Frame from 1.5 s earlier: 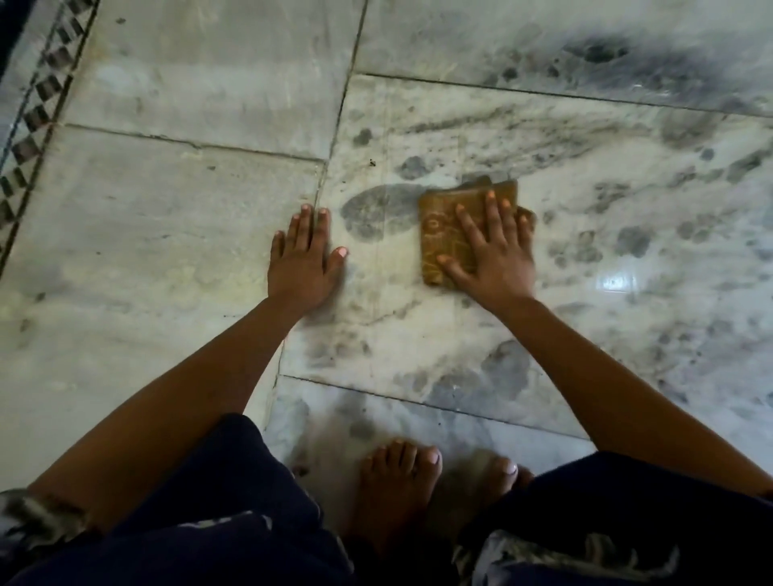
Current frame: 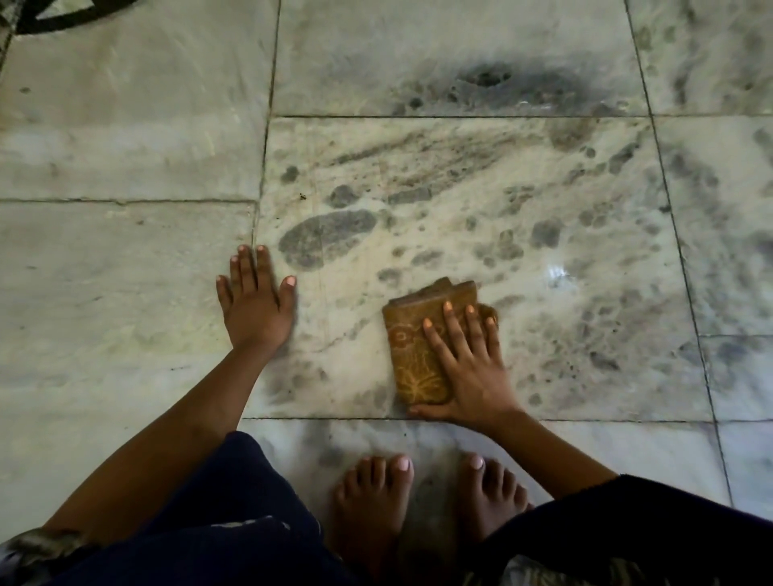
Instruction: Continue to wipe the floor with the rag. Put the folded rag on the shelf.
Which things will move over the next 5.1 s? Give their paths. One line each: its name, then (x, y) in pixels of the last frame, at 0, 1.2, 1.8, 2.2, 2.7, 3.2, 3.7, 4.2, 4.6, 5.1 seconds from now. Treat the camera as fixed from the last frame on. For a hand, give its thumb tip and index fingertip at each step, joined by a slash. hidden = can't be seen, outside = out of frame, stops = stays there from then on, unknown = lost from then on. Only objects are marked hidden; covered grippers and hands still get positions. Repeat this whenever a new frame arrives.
mustard-brown patterned rag: (435, 342) (438, 258) (476, 103) outside hidden hidden hidden hidden hidden hidden
left hand: (288, 278)/(257, 248) (342, 203)/(369, 216) (432, 56)/(433, 51) outside unknown
right hand: (409, 397)/(431, 316) (517, 206)/(444, 214) (502, 37)/(472, 73) outside unknown

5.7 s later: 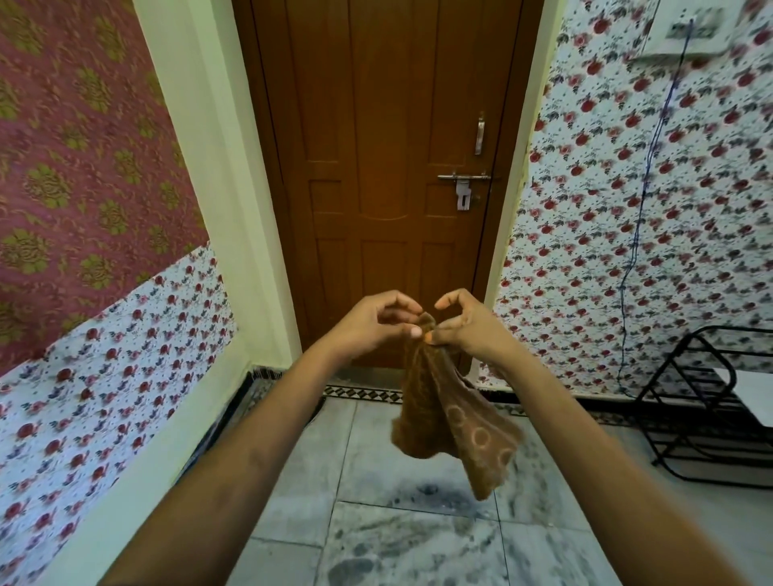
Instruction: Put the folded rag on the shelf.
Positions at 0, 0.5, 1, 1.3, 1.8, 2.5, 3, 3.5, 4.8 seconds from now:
mustard-brown patterned rag: (449, 408) (402, 420) (440, 414) (409, 428) (416, 380) (410, 345) (409, 334) (395, 364) (397, 393)
left hand: (423, 330)/(424, 311) (434, 333)/(442, 332) (432, 332)/(435, 316) (433, 344)/(438, 334) (404, 282)/(409, 277) (336, 266)/(341, 255) (322, 254)/(331, 247) (364, 280)/(366, 271) (336, 307)/(358, 306)
right hand: (423, 341)/(434, 309) (457, 347)/(462, 331) (437, 322)/(450, 306) (435, 329)/(464, 312) (432, 364)/(441, 352) (494, 317)/(497, 317) (505, 267)/(529, 260) (447, 290)/(466, 280) (408, 313)/(399, 310)

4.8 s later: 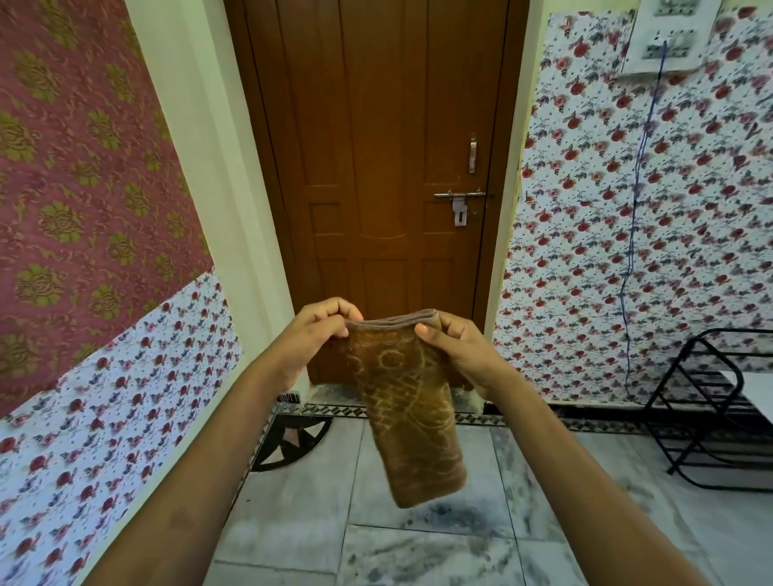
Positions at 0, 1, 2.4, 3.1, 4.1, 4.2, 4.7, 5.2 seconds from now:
mustard-brown patterned rag: (407, 407) (400, 328) (401, 390) (406, 407) (620, 425) (660, 424) (772, 403) outside
left hand: (346, 326)/(367, 325) (390, 217)/(387, 229) (395, 363)/(398, 363) (392, 383)/(387, 391) (598, 399)/(594, 397) (637, 395)/(631, 393) (751, 377)/(735, 375) outside
right hand: (414, 329)/(405, 327) (442, 381)/(422, 373) (448, 340)/(409, 360) (425, 389)/(424, 391) (641, 409)/(630, 415) (683, 406)/(671, 414) outside outside

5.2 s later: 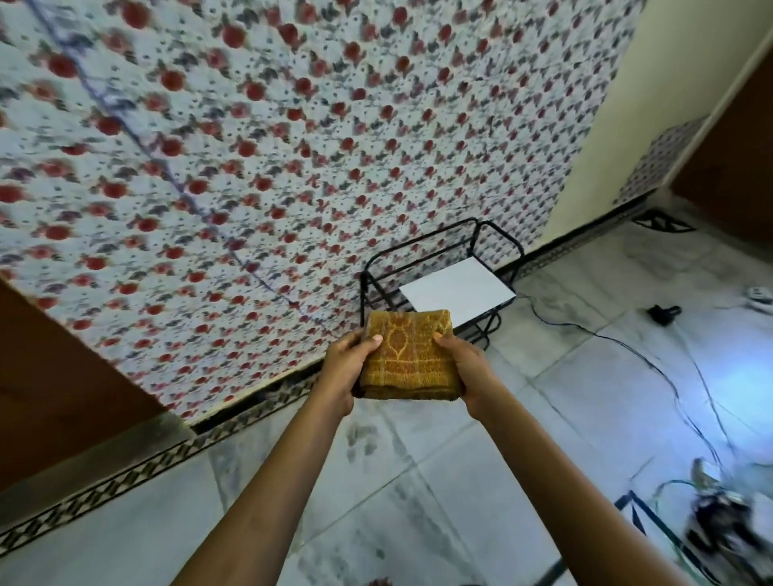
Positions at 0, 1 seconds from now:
mustard-brown patterned rag: (408, 354) (499, 244)
left hand: (383, 332)/(376, 324) (481, 240)/(482, 236)
right hand: (432, 335)/(432, 343) (512, 239)/(506, 235)

